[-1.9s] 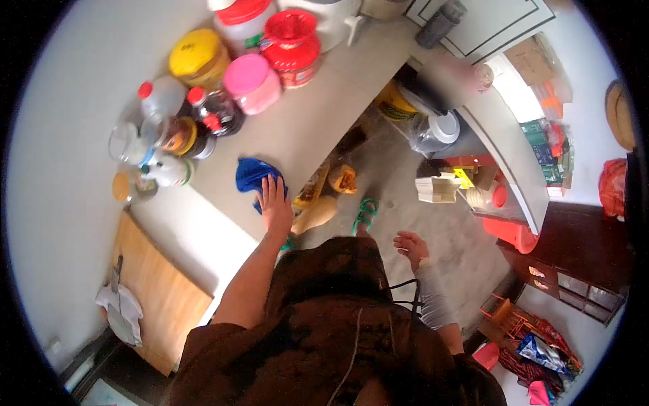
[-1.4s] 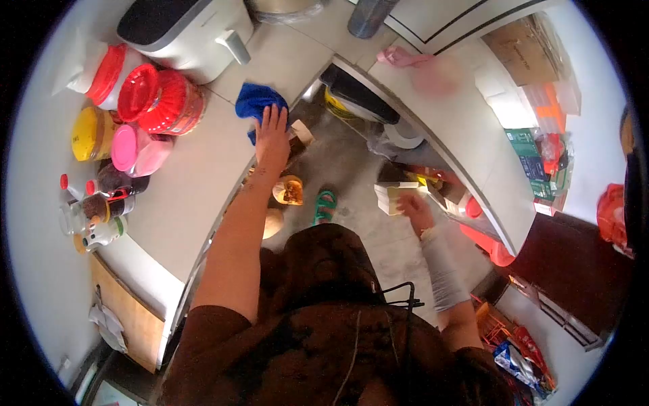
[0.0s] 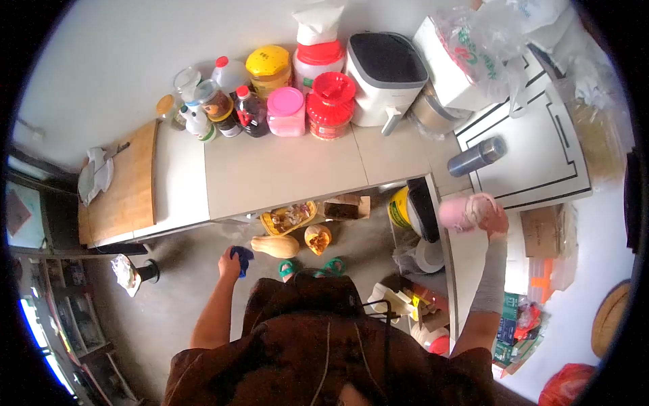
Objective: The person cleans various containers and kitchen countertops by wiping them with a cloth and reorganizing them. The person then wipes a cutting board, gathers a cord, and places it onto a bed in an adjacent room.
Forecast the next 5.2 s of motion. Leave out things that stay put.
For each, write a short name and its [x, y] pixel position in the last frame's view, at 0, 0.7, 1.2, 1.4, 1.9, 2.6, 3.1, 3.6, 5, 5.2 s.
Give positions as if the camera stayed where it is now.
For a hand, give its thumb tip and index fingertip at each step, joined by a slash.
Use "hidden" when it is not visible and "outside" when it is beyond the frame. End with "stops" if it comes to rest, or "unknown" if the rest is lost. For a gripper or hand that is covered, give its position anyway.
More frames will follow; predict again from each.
blue cleaning cloth: [242, 258] [251, 320] [270, 321] [259, 290] [248, 195] [318, 175] [436, 189] hidden [181, 142] [182, 137]
pink bottle with strap: [467, 212] outside [381, 22] [382, 26] stops
blue-gray steel thermos: [476, 157] [476, 157] [476, 157] [476, 157] [476, 157] [476, 157] [476, 157] [486, 154] [161, 117] [164, 109]
left hand: [236, 251]/[233, 244] [243, 315]/[241, 312] [260, 324]/[257, 321] [249, 288]/[246, 285] [249, 195]/[242, 187] [323, 182]/[325, 173] [448, 175]/[441, 157] [482, 170]/[476, 144] [177, 122]/[157, 122] [179, 115]/[159, 114]
right hand: [483, 208]/[488, 198] outside [372, 0]/[375, 5] [390, 6]/[401, 1] [409, 142]/[406, 131] [482, 174]/[484, 179] [455, 216]/[450, 214] [435, 288]/[428, 287] [379, 255]/[373, 261] [372, 262]/[365, 269]

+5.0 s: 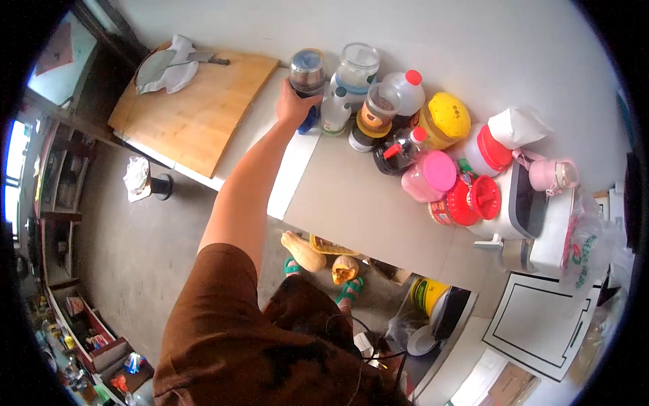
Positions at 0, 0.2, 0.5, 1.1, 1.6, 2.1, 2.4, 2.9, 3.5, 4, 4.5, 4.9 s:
blue cleaning cloth: [308, 121] [312, 116] [312, 117] [310, 179] [442, 252] [454, 361] [448, 368] [459, 359] outside outside outside outside
left hand: [320, 96]/[294, 75] [327, 89]/[301, 67] [317, 95]/[296, 77] [324, 204]/[321, 184] [441, 277]/[448, 265] [457, 371]/[463, 363] [446, 365]/[458, 362] [455, 359]/[464, 359] outside outside outside outside
right hand: [399, 332]/[390, 334] [389, 334]/[379, 336] [381, 340]/[370, 342] [378, 347]/[376, 344] [378, 387]/[376, 384] [433, 397]/[436, 394] [447, 373]/[456, 377] [459, 369]/[466, 370] outside outside outside outside

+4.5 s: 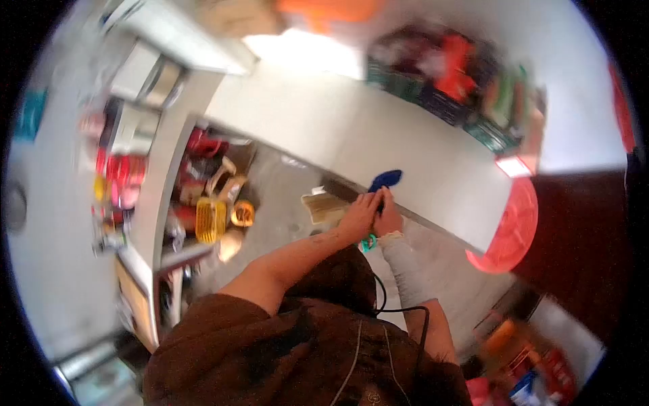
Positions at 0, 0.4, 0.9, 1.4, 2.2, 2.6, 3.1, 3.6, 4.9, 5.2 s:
blue cleaning cloth: [384, 184] [303, 232] [233, 294] [192, 336] [138, 307] [131, 284] stops
pale green plastic colander: [125, 320] [125, 320] [125, 320] [125, 320] [125, 320] [125, 320] [125, 320] [119, 320] [138, 281] [142, 274]
green charger with cord: hidden hidden hidden hidden [135, 329] [135, 329] [135, 329] [131, 331] [152, 367] [149, 367]
left hand: [374, 212]/[378, 185] [288, 232]/[291, 229] [217, 310]/[224, 305] [187, 343]/[193, 335] [143, 337]/[145, 335] [140, 333]/[140, 335] [133, 335]/[131, 337] [130, 334]/[132, 335] [152, 371]/[154, 371] [147, 372]/[149, 372]
right hand: [374, 202]/[383, 185] [305, 219]/[308, 217] [223, 266]/[229, 266] [183, 335]/[188, 331] [132, 305]/[130, 302] [128, 298]/[130, 295] [123, 314]/[125, 311] [116, 313]/[118, 313] [142, 280]/[142, 275] [145, 273]/[144, 266]

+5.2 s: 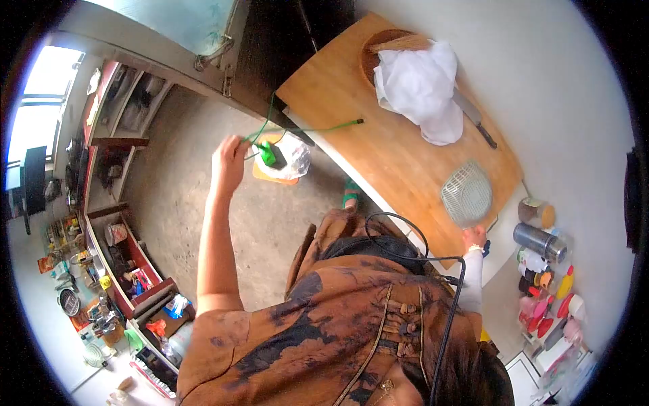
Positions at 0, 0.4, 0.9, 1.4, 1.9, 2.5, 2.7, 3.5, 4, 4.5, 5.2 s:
green charger with cord: [269, 154] [250, 105] [247, 122] [289, 209] [211, 226] [144, 199] [118, 180] [165, 32] outside outside outside
left hand: [245, 138]/[245, 141] [231, 102]/[232, 105] [228, 117]/[229, 123] [266, 189]/[272, 204] [163, 211]/[177, 202] [129, 194]/[133, 190] [102, 177]/[107, 176] [156, 24]/[166, 21] outside outside outside
right hand: [467, 225]/[474, 222] [467, 223]/[473, 218] [468, 223]/[473, 217] [404, 193]/[414, 163] [222, 258]/[221, 234] [158, 214]/[164, 211] [161, 170]/[161, 166] [181, 22]/[182, 19] outside outside outside

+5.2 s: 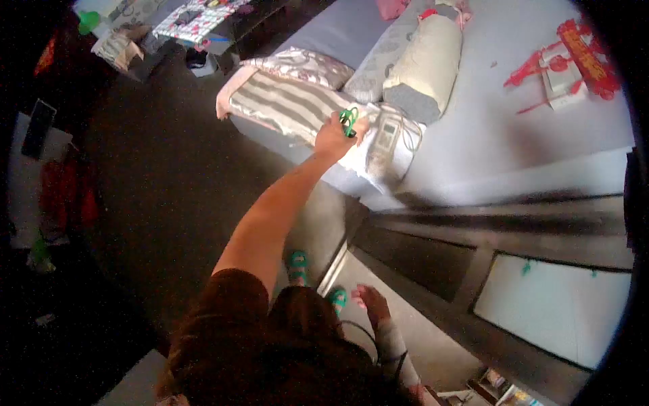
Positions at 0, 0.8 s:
green charger with cord: [348, 122] [333, 108]
left hand: [356, 137]/[339, 118] [336, 152]/[325, 134]
right hand: [362, 289]/[358, 284] [370, 308]/[364, 308]

